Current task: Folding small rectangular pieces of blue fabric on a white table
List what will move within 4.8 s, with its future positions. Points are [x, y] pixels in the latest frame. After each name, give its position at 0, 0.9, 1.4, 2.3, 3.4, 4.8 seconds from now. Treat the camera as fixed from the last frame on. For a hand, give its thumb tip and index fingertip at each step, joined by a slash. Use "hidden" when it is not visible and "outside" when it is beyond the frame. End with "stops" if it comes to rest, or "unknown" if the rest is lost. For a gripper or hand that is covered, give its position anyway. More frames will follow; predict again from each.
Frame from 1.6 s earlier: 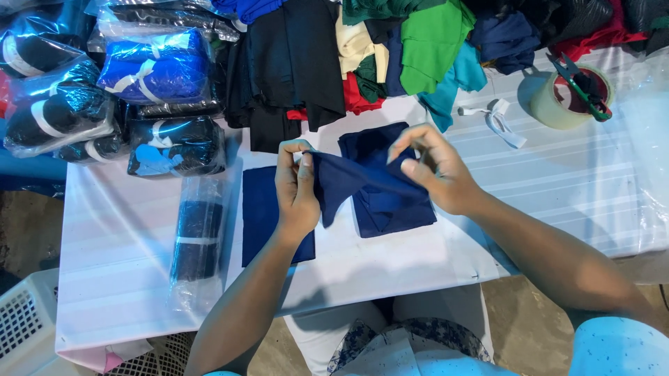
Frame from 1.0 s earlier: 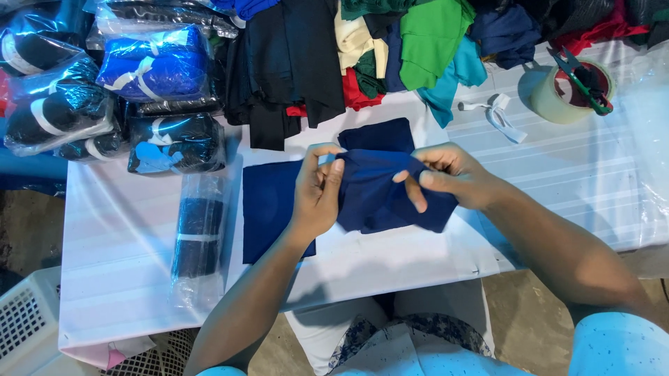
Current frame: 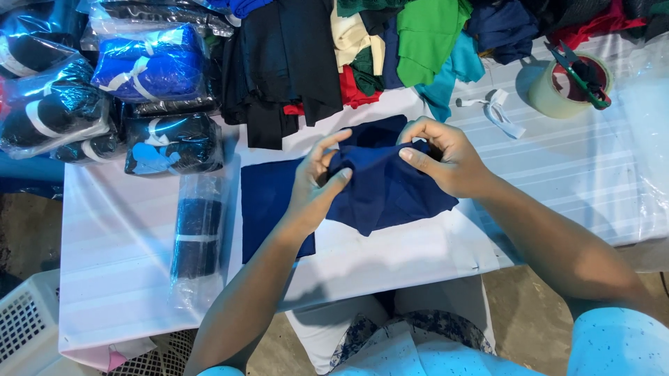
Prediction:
navy blue fabric piece: [385, 188] [394, 201] [402, 207] [400, 203] [410, 184] [386, 163]
left hand: [351, 169]/[351, 133] [380, 200]/[382, 188] [389, 226]/[397, 191] [397, 213]/[400, 212] [406, 156]/[426, 123] [387, 130]/[398, 103]
right hand: [405, 150]/[402, 150] [395, 168]/[390, 168] [400, 166]/[403, 158] [408, 154]/[416, 151] [415, 189]/[438, 167] [395, 165]/[401, 159]

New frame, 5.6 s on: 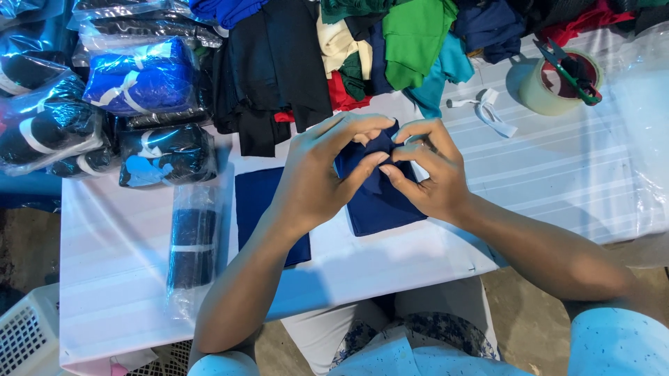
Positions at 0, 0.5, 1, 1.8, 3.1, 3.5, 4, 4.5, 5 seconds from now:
navy blue fabric piece: [376, 162] [366, 166] [367, 162] [338, 167] [359, 195] [365, 186] [359, 171] [350, 164] [349, 164]
left hand: [386, 152]/[390, 121] [362, 137]/[370, 134] [355, 136]/[357, 135] [319, 129]/[322, 132] [338, 170]/[357, 176] [353, 170]/[367, 162] [349, 147]/[358, 133] [336, 136]/[350, 123] [342, 141]/[350, 126]
right hand: [384, 162]/[391, 161] [380, 166]/[387, 165] [384, 168]/[396, 154] [369, 191]/[376, 188] [375, 181]/[372, 176] [392, 182]/[396, 184] [389, 163]/[378, 141] [391, 171]/[390, 165] [367, 191]/[371, 178]

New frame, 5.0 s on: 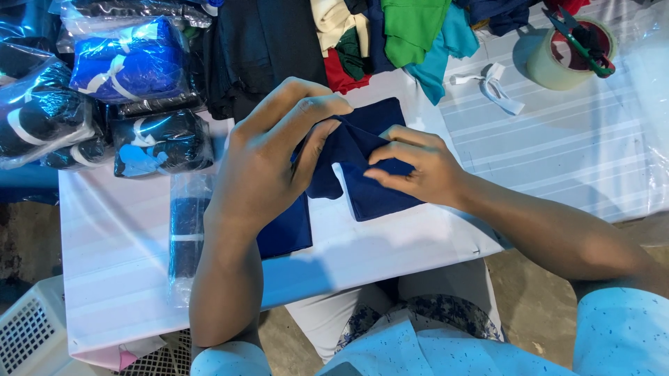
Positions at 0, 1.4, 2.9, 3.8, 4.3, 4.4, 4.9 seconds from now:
navy blue fabric piece: [347, 148] [342, 131] [338, 126] [401, 129] [453, 129] [441, 133] [439, 139]
left hand: [337, 123]/[346, 106] [294, 99]/[294, 107] [276, 101]/[271, 107] [352, 154]/[345, 153] [326, 125]/[328, 122] [333, 129]/[326, 133] [346, 131]/[335, 132]
right hand: [366, 176]/[371, 162] [400, 131]/[395, 124] [398, 123]/[406, 111] [489, 76]/[488, 68] [498, 96]/[495, 93] [495, 98]/[494, 95] [478, 103]/[478, 98]

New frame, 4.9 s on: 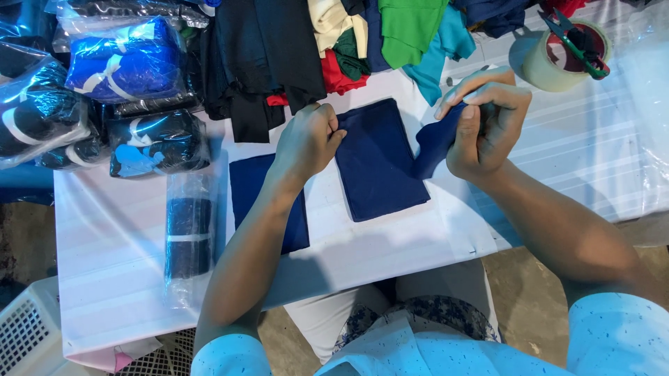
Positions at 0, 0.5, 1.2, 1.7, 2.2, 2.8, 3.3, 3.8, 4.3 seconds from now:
navy blue fabric piece: [435, 140] [429, 145] [405, 146] [404, 143] [407, 145] [403, 156] [383, 143] [400, 174] [372, 171]
left hand: [343, 132]/[332, 133] [347, 134]/[337, 131] [426, 178]/[417, 123] [419, 151]/[418, 121] [414, 148]/[411, 133] [401, 155]/[399, 139] [373, 127]/[375, 126] [373, 174]/[372, 161] [339, 127]/[342, 126]
right hand: [473, 104]/[474, 99] [463, 111]/[460, 105] [424, 128]/[434, 122] [416, 143]/[445, 116] [414, 144]/[431, 120] [407, 147]/[421, 125] [398, 142]/[404, 118] [426, 151]/[417, 147] [393, 120]/[383, 121]

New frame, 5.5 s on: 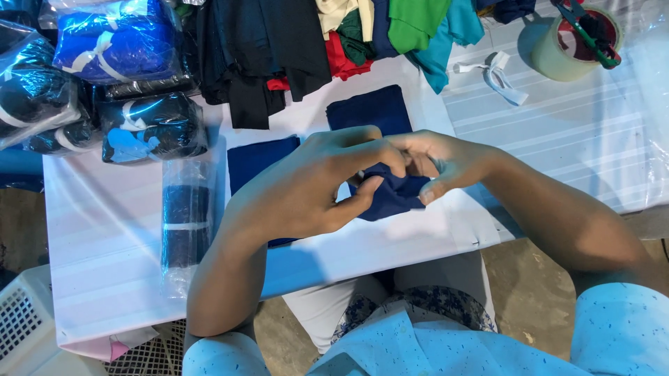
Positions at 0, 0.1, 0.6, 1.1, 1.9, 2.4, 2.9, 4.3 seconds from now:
navy blue fabric piece: [392, 191] [390, 194] [373, 148] [379, 131] [392, 140] [381, 151] stops
left hand: [382, 182]/[397, 176] [381, 181]/[403, 171] [341, 133]/[356, 106] [335, 114]/[337, 104] [345, 137]/[339, 134] [340, 125]/[336, 126] [342, 123]/[339, 121] [329, 107]/[329, 104]
right hand: [421, 200]/[362, 163] [410, 205]/[399, 181] [402, 141]/[409, 127] [416, 118]/[426, 110] [442, 113]/[441, 111] [408, 96]/[409, 99] [415, 108]/[413, 106] [396, 95]/[398, 93]

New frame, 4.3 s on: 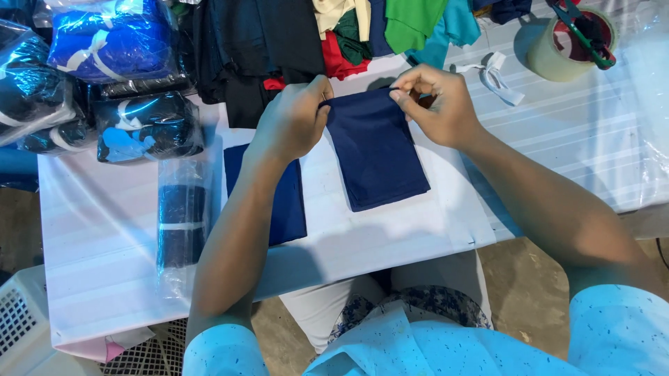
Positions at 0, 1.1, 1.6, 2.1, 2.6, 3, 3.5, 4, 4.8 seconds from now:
left hand: [326, 106]/[327, 103] [355, 198]/[356, 190] [354, 189]/[351, 190] [353, 184]/[359, 184] [354, 181]/[360, 182] [352, 188]/[359, 189] [358, 183]/[359, 176] [366, 180]/[347, 132] [371, 182]/[346, 123]
right hand: [393, 94]/[395, 92] [393, 185]/[395, 175] [387, 194]/[393, 175] [390, 183]/[390, 179] [388, 179]/[389, 175] [403, 181]/[400, 178] [388, 184]/[390, 187] [388, 115]/[381, 89] [365, 155]/[356, 103]

